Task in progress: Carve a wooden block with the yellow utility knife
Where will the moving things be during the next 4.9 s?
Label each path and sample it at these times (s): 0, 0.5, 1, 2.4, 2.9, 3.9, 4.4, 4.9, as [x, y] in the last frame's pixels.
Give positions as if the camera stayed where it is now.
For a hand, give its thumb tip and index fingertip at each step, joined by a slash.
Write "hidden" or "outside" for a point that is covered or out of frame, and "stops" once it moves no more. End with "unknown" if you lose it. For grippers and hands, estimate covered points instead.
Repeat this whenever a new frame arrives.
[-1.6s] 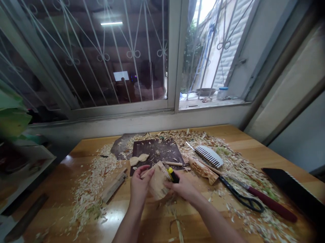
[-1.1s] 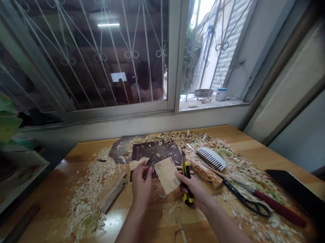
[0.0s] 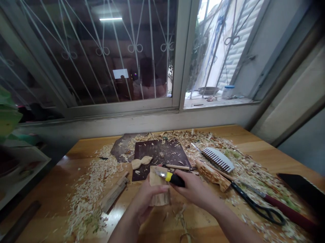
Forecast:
pale wooden block: [159, 186] [159, 187] [156, 199] [156, 201] [155, 203] [154, 199] [152, 200] hidden
yellow and black utility knife: [174, 180] [173, 183] [168, 188] [168, 191] [169, 179] [168, 187] [166, 191] [167, 193]
left hand: [168, 187]/[161, 166] [171, 194]/[167, 175] [164, 203]/[163, 184] [161, 208]/[160, 188] [160, 209]/[162, 191] [160, 207]/[158, 187] [159, 207]/[157, 187] unknown
right hand: [174, 183]/[175, 183] [177, 187]/[177, 186] [173, 192]/[172, 188] [172, 194]/[172, 192] [176, 182]/[175, 180] [172, 188]/[171, 186] [172, 193]/[171, 190] [172, 194]/[171, 190]

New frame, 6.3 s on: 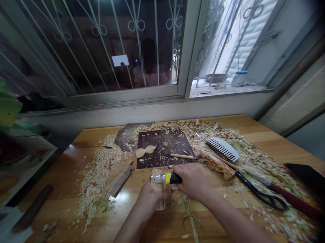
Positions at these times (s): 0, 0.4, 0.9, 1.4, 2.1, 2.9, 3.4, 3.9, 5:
pale wooden block: [159, 189] [159, 185] [159, 187] [158, 183] [155, 186] [159, 189] [161, 191] [155, 183] [160, 174]
yellow and black utility knife: [173, 178] [172, 171] [172, 176] [169, 171] [170, 179] [178, 165] [173, 171] [178, 164] [177, 162]
left hand: [165, 195]/[163, 177] [165, 191]/[163, 175] [165, 193]/[163, 176] [163, 189]/[161, 174] [163, 190]/[160, 173] [164, 193]/[164, 178] [166, 198]/[169, 179] [151, 169]/[161, 170] [144, 171]/[145, 161]
right hand: [179, 180]/[177, 177] [178, 174]/[176, 172] [179, 177]/[178, 175] [176, 174]/[174, 171] [174, 180]/[174, 178] [180, 169]/[179, 167] [178, 174]/[177, 172] [181, 168]/[182, 166] [169, 174]/[168, 161]

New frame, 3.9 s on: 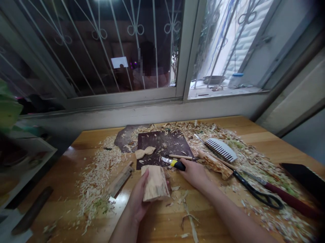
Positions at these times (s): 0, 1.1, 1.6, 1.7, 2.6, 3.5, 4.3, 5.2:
pale wooden block: [155, 184] [159, 175] [166, 188] [167, 189] [157, 176] [159, 177] [159, 178] [161, 179]
yellow and black utility knife: [177, 165] [176, 163] [179, 162] [176, 164] [175, 170] [175, 171] [176, 171] [178, 174]
left hand: [150, 169]/[160, 171] [144, 172]/[144, 162] [156, 176]/[161, 172] [162, 184]/[162, 173] [158, 177]/[154, 168] [159, 180]/[157, 174] [158, 181]/[157, 176] [160, 181]/[159, 176]
right hand: [180, 169]/[181, 166] [168, 175]/[167, 162] [172, 174]/[170, 164] [171, 176]/[169, 167] [179, 174]/[177, 171] [179, 173]/[179, 170] [180, 174]/[178, 171] [183, 175]/[181, 172]

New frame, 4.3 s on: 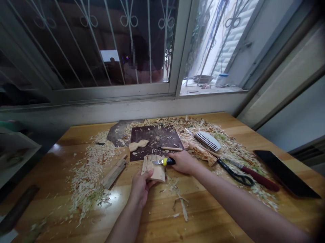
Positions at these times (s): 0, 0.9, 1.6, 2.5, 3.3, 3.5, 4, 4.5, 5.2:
pale wooden block: [153, 168] [155, 169] [157, 171] [155, 171] [154, 170] [154, 170] [154, 168] [158, 174] [167, 182]
yellow and black utility knife: [169, 161] [171, 164] [175, 149] [168, 175] [173, 154] [173, 159] [174, 174] [180, 194] [178, 190]
thin wooden pencil: [172, 148] [172, 148] [174, 143] stops
left hand: [153, 170]/[152, 167] [154, 170]/[153, 166] [155, 174]/[154, 168] [157, 173]/[152, 165] [154, 172]/[151, 167] [154, 172]/[149, 165] [159, 175]/[149, 165] unknown
right hand: [173, 164]/[171, 161] [175, 164]/[173, 162] [176, 152]/[178, 150] [173, 180]/[171, 175] [177, 157]/[177, 156] [177, 163]/[177, 159] [177, 179]/[177, 177] [185, 205]/[178, 198] [180, 199]/[175, 190]

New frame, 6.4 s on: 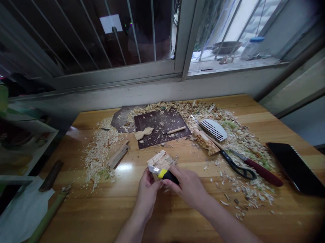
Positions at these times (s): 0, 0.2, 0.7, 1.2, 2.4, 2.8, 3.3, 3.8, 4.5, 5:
yellow and black utility knife: [168, 176] [167, 176] [170, 174] [164, 175] [167, 177] [179, 167] [172, 182] [189, 164] [172, 176] [184, 157]
left hand: [164, 180]/[158, 165] [163, 178]/[157, 164] [162, 177]/[153, 164] [161, 178]/[152, 164] [161, 175]/[156, 167] [163, 175]/[157, 167] [164, 180]/[161, 174] [163, 180]/[157, 167] [163, 176]/[159, 166] [161, 171]/[157, 162]
right hand: [164, 180]/[169, 177] [163, 180]/[168, 177] [167, 176]/[171, 175] [162, 177]/[166, 173] [163, 181]/[168, 179] [178, 169]/[182, 172] [168, 187]/[176, 185] [186, 165]/[191, 169] [170, 178]/[176, 178] [181, 159]/[185, 163]

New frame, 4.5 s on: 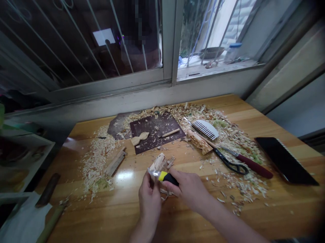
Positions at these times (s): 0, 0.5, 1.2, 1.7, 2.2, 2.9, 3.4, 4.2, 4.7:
pale wooden block: [158, 167] [155, 167] [154, 168] [161, 174] [160, 175] [156, 166] [157, 169] [154, 167] [154, 169]
yellow and black utility knife: [168, 178] [179, 158] [177, 165] [177, 168] [173, 171] [163, 177] [175, 164] [161, 180] [171, 166]
left hand: [159, 178]/[155, 170] [157, 173]/[153, 166] [149, 170]/[136, 160] [154, 175]/[149, 168] [160, 173]/[157, 167] [156, 172]/[153, 166] [157, 174]/[152, 165] [157, 180]/[152, 170] [156, 175]/[151, 168]
right hand: [166, 180]/[173, 179] [176, 160]/[181, 164] [175, 168]/[180, 172] [174, 170]/[178, 173] [171, 173]/[174, 173] [160, 179]/[165, 178] [173, 166]/[175, 169] [159, 184]/[164, 181] [168, 169]/[172, 171]

